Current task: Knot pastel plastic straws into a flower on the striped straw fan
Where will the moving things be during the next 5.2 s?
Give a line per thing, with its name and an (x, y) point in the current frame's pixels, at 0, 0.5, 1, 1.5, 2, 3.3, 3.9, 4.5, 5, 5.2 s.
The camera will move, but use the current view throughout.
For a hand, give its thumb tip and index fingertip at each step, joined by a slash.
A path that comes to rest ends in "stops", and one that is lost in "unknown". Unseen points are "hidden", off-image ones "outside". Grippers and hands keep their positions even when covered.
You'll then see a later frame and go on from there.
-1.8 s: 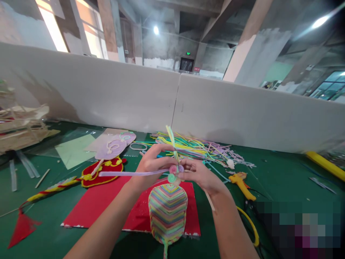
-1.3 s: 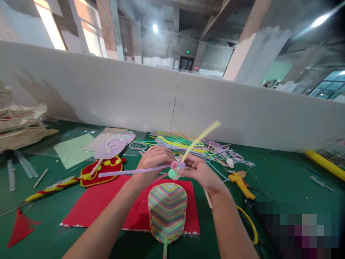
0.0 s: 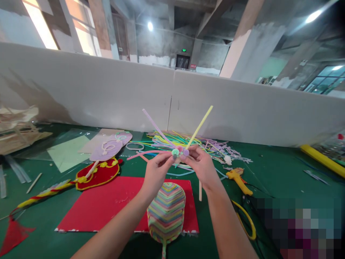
pastel straw flower knot with loose ends: (180, 153) (176, 154) (174, 153) (177, 152) (175, 152) (177, 165) (176, 161) (175, 162) stops
left hand: (175, 156)/(177, 157) (175, 157)/(175, 157) (172, 157)/(172, 160) (172, 156)/(174, 157) (170, 159)/(170, 158) (179, 169)/(183, 156) (178, 166)/(174, 150) (177, 164)/(174, 162) stops
right hand: (180, 157)/(186, 153) (178, 157)/(180, 152) (175, 157)/(178, 154) (178, 154)/(181, 151) (177, 154)/(179, 152) (177, 169)/(178, 155) (180, 165)/(180, 155) (178, 167)/(177, 158) (179, 164)/(176, 161) (180, 161)/(178, 161)

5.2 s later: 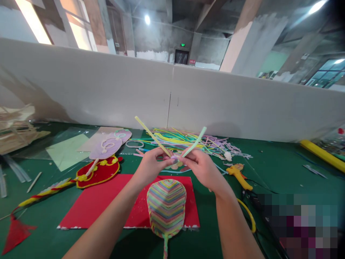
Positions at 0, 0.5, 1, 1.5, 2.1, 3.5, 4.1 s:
pastel straw flower knot with loose ends: (176, 161) (178, 164) (179, 165) (179, 167) (178, 165) (165, 148) (167, 148)
left hand: (176, 160)/(174, 159) (179, 163)/(176, 163) (176, 167)/(177, 161) (176, 169)/(176, 166) (177, 169)/(174, 163) (163, 148)/(161, 145) (168, 151)/(166, 145)
right hand: (180, 158)/(178, 158) (177, 156)/(178, 158) (179, 156)/(181, 158) (178, 157)/(178, 162) (186, 154)/(176, 156) (167, 156)/(166, 156) (171, 156)/(170, 158)

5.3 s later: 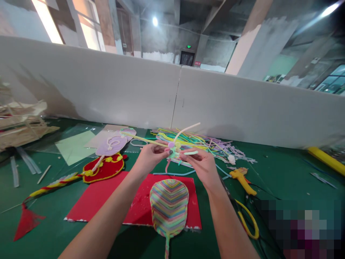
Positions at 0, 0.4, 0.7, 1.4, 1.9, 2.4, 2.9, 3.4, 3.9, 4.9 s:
pastel straw flower knot with loose ends: (174, 150) (177, 152) (176, 151) (179, 162) (181, 163) (183, 160) (181, 160) (180, 160) (179, 159) (181, 152)
left hand: (173, 151)/(171, 146) (176, 154)/(175, 153) (176, 153)/(176, 149) (179, 166)/(177, 162) (181, 167)/(178, 158) (180, 162)/(179, 161) (178, 156)/(177, 162) (179, 155)/(179, 156) (177, 158)/(177, 159) (176, 157)/(178, 143)
right hand: (182, 156)/(181, 153) (185, 154)/(184, 153) (185, 155)/(184, 153) (178, 159)/(178, 155) (178, 163)/(178, 159) (181, 160)/(182, 157) (182, 161)/(180, 155) (181, 160)/(181, 157) (179, 162)/(180, 158) (186, 162)/(181, 164)

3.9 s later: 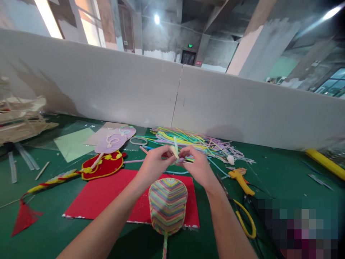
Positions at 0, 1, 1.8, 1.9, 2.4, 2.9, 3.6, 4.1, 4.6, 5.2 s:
pastel straw flower knot with loose ends: (178, 158) (181, 151) (179, 145) (177, 143) (179, 143) (179, 147) (178, 154) (176, 153) (173, 159) (188, 153)
left hand: (176, 157)/(177, 158) (175, 156)/(178, 142) (173, 152)/(171, 145) (172, 151)/(170, 143) (175, 153)/(173, 145) (175, 155)/(177, 146) (172, 153)/(175, 154) (172, 151)/(173, 152) (173, 151)/(170, 149) (178, 155)/(185, 152)
right hand: (179, 161)/(179, 157) (185, 161)/(181, 163) (192, 157)/(190, 157) (205, 153)/(208, 150) (183, 152)/(179, 146) (181, 151)/(178, 147) (180, 156)/(177, 153) (176, 158)/(177, 152) (176, 164)/(176, 156) (188, 155)/(186, 150)

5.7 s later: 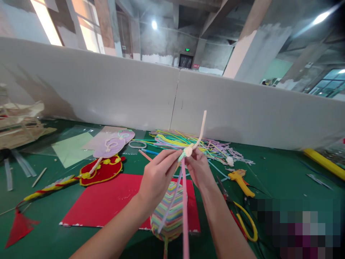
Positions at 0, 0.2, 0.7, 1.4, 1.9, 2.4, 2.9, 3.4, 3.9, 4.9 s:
pastel straw flower knot with loose ends: (185, 153) (183, 151) (181, 152) (179, 153) (180, 157) (178, 154) (180, 151) (177, 152) (175, 150) (177, 158)
left hand: (178, 161)/(186, 153) (173, 158)/(181, 152) (173, 155)/(178, 151) (171, 152)/(174, 152) (171, 153)/(174, 155) (172, 155)/(176, 155) (178, 155)/(177, 149) (177, 153)/(172, 149) (174, 151)/(167, 150) (171, 152)/(171, 150)
right hand: (185, 154)/(187, 149) (183, 155)/(183, 150) (184, 151)/(182, 149) (183, 153)/(181, 148) (184, 154)/(181, 152) (184, 153)/(183, 152) (184, 151)/(183, 149) (181, 153)/(180, 153) (178, 154)/(176, 149) (181, 159)/(178, 155)

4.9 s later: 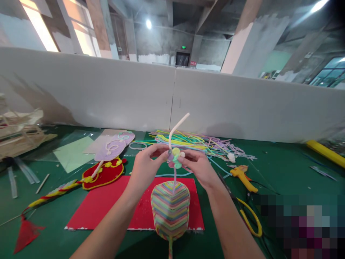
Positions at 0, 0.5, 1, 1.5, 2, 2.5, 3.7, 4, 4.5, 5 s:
pastel straw flower knot with loose ends: (176, 158) (175, 158) (177, 151) (179, 150) (179, 148) (180, 148) (181, 150) (181, 150) (179, 153) (180, 157)
left hand: (169, 152)/(170, 150) (170, 153)/(172, 151) (174, 163)/(183, 158) (181, 164)/(184, 158) (175, 155)/(178, 156) (173, 156)/(178, 155) (177, 156)/(175, 152) (176, 155)/(177, 152) (177, 158)/(176, 156) (174, 158)/(175, 156)
right hand: (180, 158)/(177, 155) (178, 157)/(176, 158) (180, 153)/(179, 156) (182, 151)/(182, 153) (185, 150)/(184, 150) (183, 151)/(181, 148) (185, 150)/(185, 151) (185, 150)/(185, 152) (184, 151)/(182, 153) (184, 156)/(183, 157)

